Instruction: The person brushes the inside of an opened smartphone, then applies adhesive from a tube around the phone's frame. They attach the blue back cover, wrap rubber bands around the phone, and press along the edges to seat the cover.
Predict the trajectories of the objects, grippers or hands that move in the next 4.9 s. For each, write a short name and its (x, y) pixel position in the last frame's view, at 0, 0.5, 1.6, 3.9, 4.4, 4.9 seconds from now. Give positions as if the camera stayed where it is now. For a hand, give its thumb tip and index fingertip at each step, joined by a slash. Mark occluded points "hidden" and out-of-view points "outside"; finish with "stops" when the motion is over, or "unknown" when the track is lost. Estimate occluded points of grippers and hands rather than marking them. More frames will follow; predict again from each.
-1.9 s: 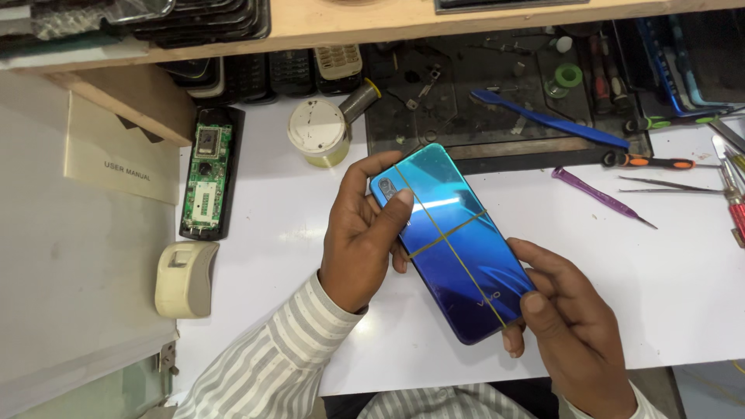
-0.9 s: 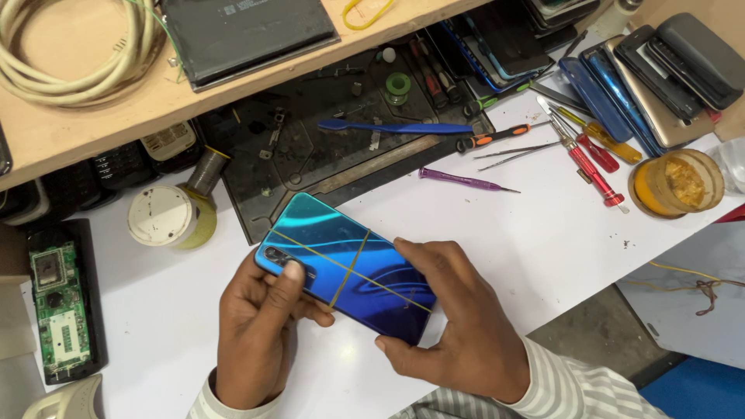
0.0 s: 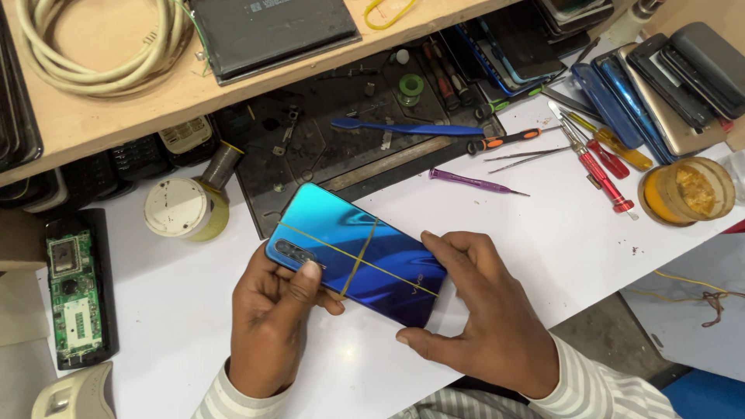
blue smartphone with rubber bands: (356, 256) (413, 206) (576, 1) outside stops
left hand: (310, 264)/(317, 249) (335, 283)/(332, 231) (335, 288)/(337, 244) (296, 297)/(294, 276) (320, 290)/(310, 256) (328, 295)/(320, 258)
right hand: (407, 344)/(427, 232) (447, 285)/(472, 199) (567, 16)/outside (538, 257)/(547, 253) (519, 235)/(531, 224) (516, 233)/(518, 233)

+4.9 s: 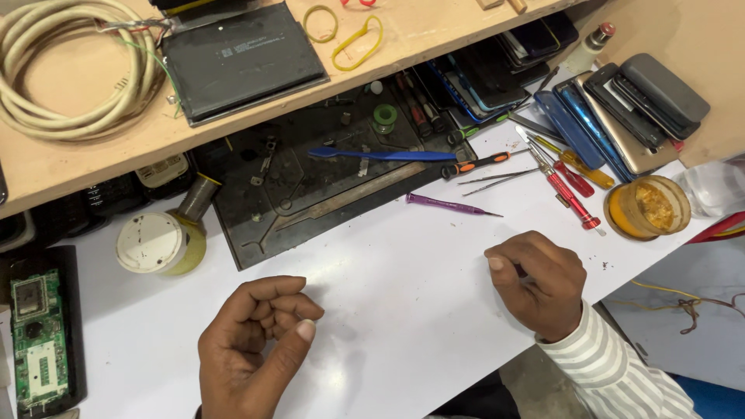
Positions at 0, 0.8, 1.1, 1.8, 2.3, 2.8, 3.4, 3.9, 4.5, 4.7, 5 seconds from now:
small yellow jar with white lid: (160, 244) (160, 244) (160, 244) (160, 244) (161, 245) (100, 265) (73, 281) stops
black Nokia keypad phone: (112, 197) (112, 197) (112, 197) (112, 197) (112, 197) (112, 197) (139, 172) (89, 191) (306, 257) (339, 264) (321, 261)
left hand: (308, 325)/(299, 287) (316, 308)/(307, 278) (308, 291)/(299, 269) (281, 282)/(270, 261) (189, 256)/(82, 224) (129, 261)/(28, 234) (122, 187)/(103, 166) (102, 201)/(79, 209) (249, 293)/(270, 284) (275, 279)/(296, 276) (254, 267)/(277, 249)
right hand: (491, 254)/(493, 254) (504, 251)/(506, 251) (511, 250)/(513, 250) (508, 248)/(515, 248) (509, 248)/(513, 250) (510, 247)/(515, 250) (515, 248)/(519, 254) (515, 250)/(521, 259) (458, 277)/(462, 223) (408, 295)/(394, 198) (358, 294)/(331, 225)

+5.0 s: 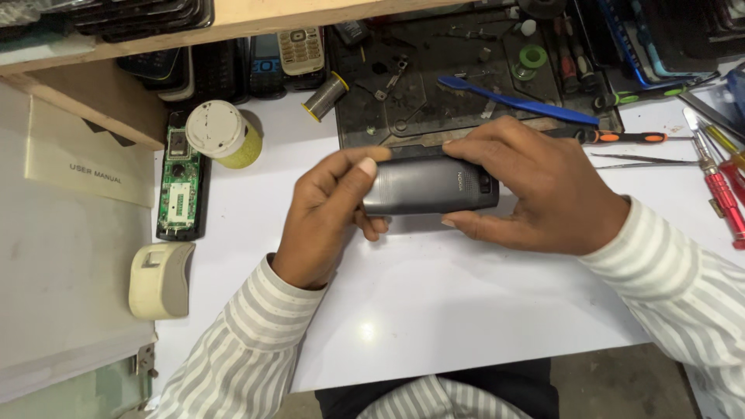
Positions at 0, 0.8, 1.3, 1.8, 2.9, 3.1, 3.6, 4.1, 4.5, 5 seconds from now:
black Nokia keypad phone: (428, 183) (421, 196) (444, 176) (445, 182) (437, 209) (429, 209) (439, 182) (437, 176) (398, 183) (435, 245)
left hand: (368, 166)/(388, 160) (388, 183)/(385, 150) (394, 178)/(392, 152) (438, 234)/(415, 179) (423, 217)/(449, 211) (396, 194)/(462, 222) (382, 179)/(452, 194) (410, 221)/(428, 158) (408, 210)/(386, 153) (449, 266)/(454, 217)
right hand: (454, 226)/(454, 146) (449, 253)/(437, 177) (478, 187)/(468, 163) (491, 193)/(465, 124) (471, 191)/(451, 160) (475, 180)/(460, 177) (493, 137)/(479, 169) (492, 136)/(474, 173) (468, 171)/(469, 209) (482, 218)/(466, 206)

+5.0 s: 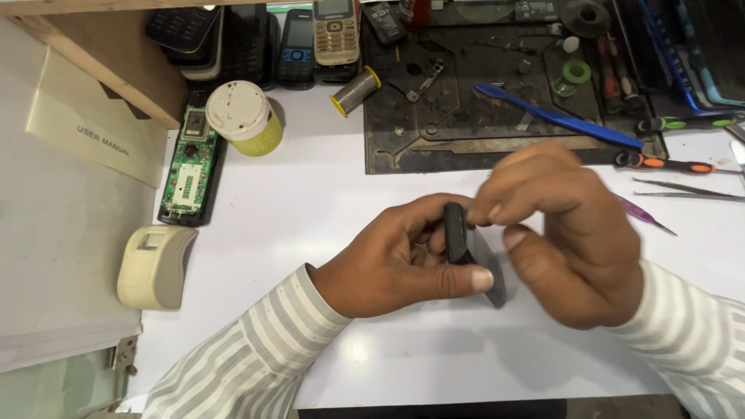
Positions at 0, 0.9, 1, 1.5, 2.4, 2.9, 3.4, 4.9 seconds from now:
black Nokia keypad phone: (471, 253) (487, 270) (490, 270) (497, 278) (498, 277) (498, 281) (498, 285) (493, 290)
left hand: (482, 279)/(486, 228) (492, 291)/(495, 229) (491, 291)/(494, 235) (470, 261)/(497, 214) (475, 268)/(499, 211) (470, 270)/(499, 212) (465, 262)/(492, 214) (463, 264)/(492, 218)
right hand: (524, 229)/(512, 211) (504, 230)/(509, 221) (502, 227)/(507, 220) (512, 222)/(515, 219) (514, 220)/(520, 213) (510, 219)/(515, 218) (507, 219)/(508, 218) (492, 225)/(483, 220)

